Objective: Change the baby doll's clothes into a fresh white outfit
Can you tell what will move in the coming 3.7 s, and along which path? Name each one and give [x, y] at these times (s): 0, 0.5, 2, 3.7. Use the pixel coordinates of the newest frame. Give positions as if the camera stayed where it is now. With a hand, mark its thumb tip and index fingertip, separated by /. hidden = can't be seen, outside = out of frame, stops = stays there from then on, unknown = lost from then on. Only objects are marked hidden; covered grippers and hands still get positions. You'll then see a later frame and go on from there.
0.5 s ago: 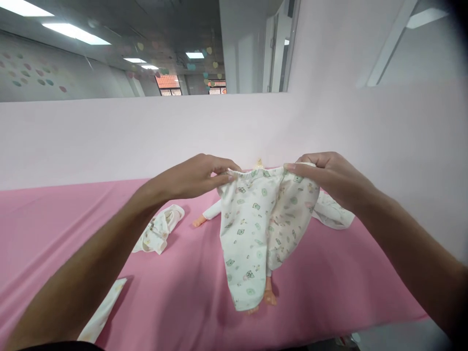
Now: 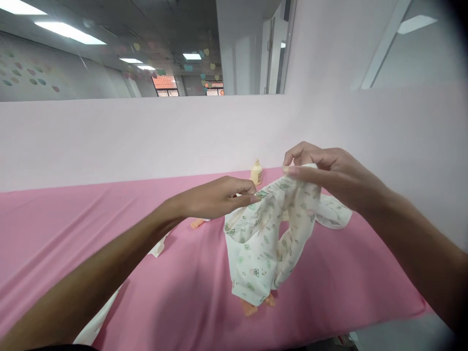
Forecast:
white baby pants with green print: [269, 232] [257, 224] [276, 245] [308, 258]
left hand: [263, 198]/[242, 207] [216, 196]/[206, 205] [295, 161]/[279, 180] [309, 227]/[304, 220]
right hand: [288, 171]/[314, 184] [300, 177]/[328, 178] [289, 168]/[292, 183] [320, 216]/[316, 217]

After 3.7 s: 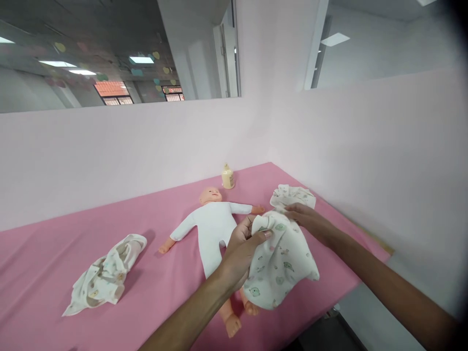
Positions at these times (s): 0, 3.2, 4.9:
white baby pants with green print: [280, 259] [326, 247] [326, 247]
white long-sleeved baby shirt with yellow print: [106, 276] [154, 256] [44, 334]
left hand: [273, 230]/[269, 223] [23, 268]/[31, 293] unknown
right hand: [287, 213]/[285, 213] [245, 189]/[246, 192] [187, 304]/[167, 284]

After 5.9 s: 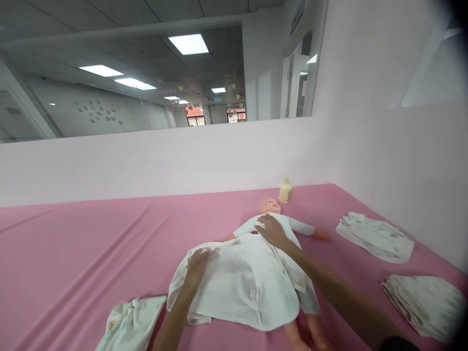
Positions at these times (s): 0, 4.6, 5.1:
white long-sleeved baby shirt with yellow print: [238, 281] [240, 259] [240, 259]
baby doll with white cloth body: [282, 230] [291, 252] [294, 255]
left hand: [210, 247]/[209, 248] [268, 228]/[265, 226] [271, 232]/[263, 234]

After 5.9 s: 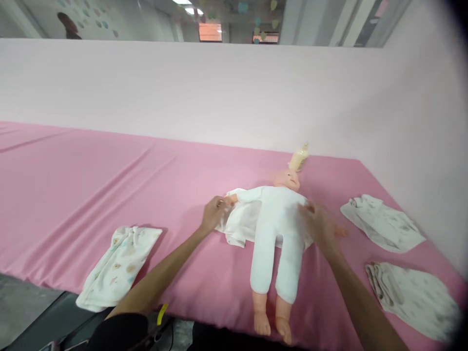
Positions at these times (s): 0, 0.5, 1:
white long-sleeved baby shirt with yellow print: [241, 221] [244, 222] [249, 217]
left hand: [228, 203]/[228, 202] [234, 197]/[227, 201] [234, 178]/[227, 188]
right hand: [297, 205]/[301, 201] [245, 202]/[243, 194] [240, 196]/[248, 181]

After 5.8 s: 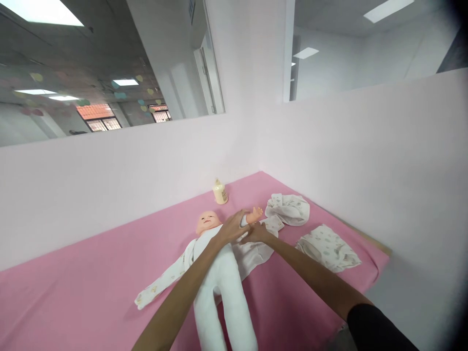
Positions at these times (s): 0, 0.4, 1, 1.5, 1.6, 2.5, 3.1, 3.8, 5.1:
white long-sleeved baby shirt with yellow print: [252, 253] [254, 248] [254, 245] [253, 250] [252, 251] [245, 250] [243, 250] [238, 248] [245, 247]
baby doll with white cloth body: [218, 265] [221, 265] [225, 260] [228, 264] [228, 263] [225, 265] stops
left hand: [249, 226]/[251, 214] [256, 223]/[253, 221] [255, 224]/[252, 224] [240, 231]/[244, 229] [239, 230]/[243, 230] [193, 268]/[192, 281] [197, 256]/[193, 263] [194, 261]/[191, 253] [206, 235]/[206, 237]
right hand: [242, 243]/[245, 234] [257, 214]/[258, 215] [255, 217]/[254, 215] [242, 224]/[238, 222] [241, 228]/[236, 222] [250, 252]/[249, 252] [248, 255]/[249, 258] [241, 255]/[237, 252] [237, 224]/[243, 233]

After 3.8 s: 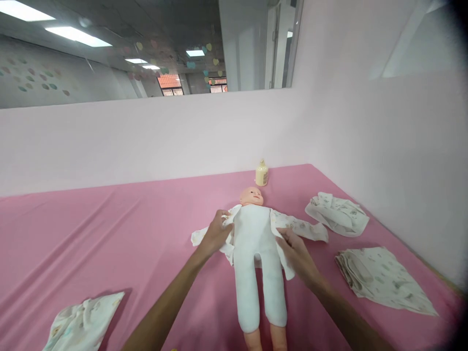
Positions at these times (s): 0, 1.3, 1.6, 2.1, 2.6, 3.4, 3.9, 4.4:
white long-sleeved baby shirt with yellow print: [275, 228] [280, 231] [271, 228] [264, 225] [268, 225] stops
left hand: [233, 223]/[231, 216] [244, 206]/[243, 208] [235, 207]/[237, 206] [242, 207]/[243, 210] [227, 207]/[230, 208] [240, 202]/[239, 208] [239, 198]/[234, 208] [242, 200]/[239, 209]
right hand: [278, 236]/[273, 231] [276, 206]/[280, 217] [264, 199]/[266, 207] [256, 198]/[258, 205] [266, 202]/[269, 209] [261, 204]/[265, 207] stops

